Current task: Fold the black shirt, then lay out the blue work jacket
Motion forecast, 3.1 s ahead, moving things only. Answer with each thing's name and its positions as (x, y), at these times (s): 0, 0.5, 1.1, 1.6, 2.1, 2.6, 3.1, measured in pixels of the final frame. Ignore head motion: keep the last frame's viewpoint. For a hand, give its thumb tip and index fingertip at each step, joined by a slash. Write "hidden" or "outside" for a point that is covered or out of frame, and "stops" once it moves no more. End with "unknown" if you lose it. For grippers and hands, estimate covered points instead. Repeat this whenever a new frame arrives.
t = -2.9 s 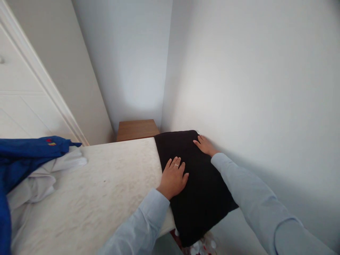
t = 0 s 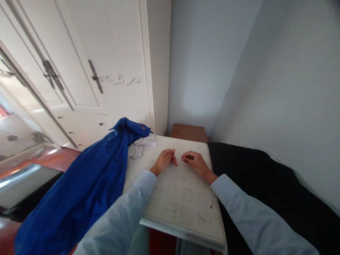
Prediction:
left hand: (177, 149)/(175, 159) (178, 147)/(176, 157) (182, 153)/(179, 163) stops

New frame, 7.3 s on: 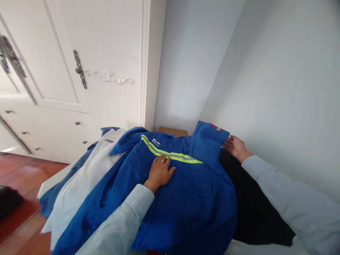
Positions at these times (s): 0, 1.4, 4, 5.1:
blue work jacket with reflective stripe: (173, 190) (170, 186) (177, 197) (178, 212)
left hand: (174, 167)/(170, 158) (174, 166)/(171, 157) (142, 155)/(140, 148) (91, 224)/(93, 230)
right hand: (231, 135)/(226, 135) (238, 162)/(243, 164) outside/(223, 243) unknown

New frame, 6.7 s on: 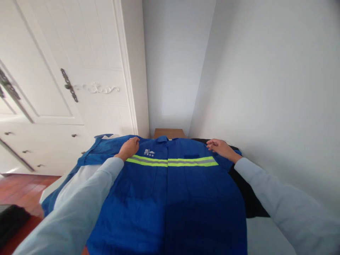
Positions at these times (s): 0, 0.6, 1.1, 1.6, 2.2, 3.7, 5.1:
blue work jacket with reflective stripe: (167, 190) (168, 183) (165, 184) stops
left hand: (137, 142)/(140, 141) (135, 135)/(135, 135) (143, 135)/(142, 132) (156, 149)/(154, 144) (157, 149)/(154, 144) (165, 148)/(165, 143) (168, 154)/(168, 148)
right hand: (207, 146)/(206, 145) (206, 136)/(205, 136) (201, 138)/(200, 135) (203, 141)/(203, 140) (172, 140)/(168, 133) (177, 152)/(176, 147) (239, 151)/(242, 157)

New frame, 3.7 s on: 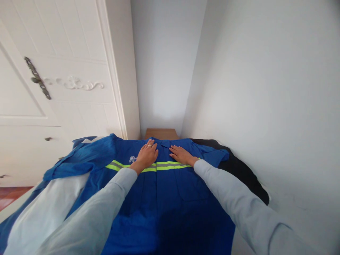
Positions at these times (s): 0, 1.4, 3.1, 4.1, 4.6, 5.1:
left hand: (156, 151)/(157, 146) (160, 157)/(159, 151) (160, 158)/(160, 151) (160, 158)/(160, 151) (160, 157)/(158, 151) (138, 159)/(134, 152)
right hand: (170, 155)/(169, 149) (231, 152)/(233, 158) unknown

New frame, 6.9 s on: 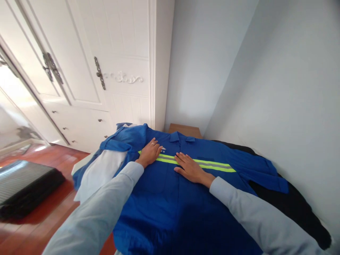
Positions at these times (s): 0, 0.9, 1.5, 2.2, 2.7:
left hand: (162, 148)/(161, 146) (136, 192)/(140, 170) (178, 185)/(177, 167) (173, 183)/(171, 168) (190, 179)/(186, 166)
right hand: (173, 169)/(173, 157) (189, 172)/(189, 160) (186, 209)/(186, 184) (259, 220)/(255, 201) (240, 185)/(234, 176)

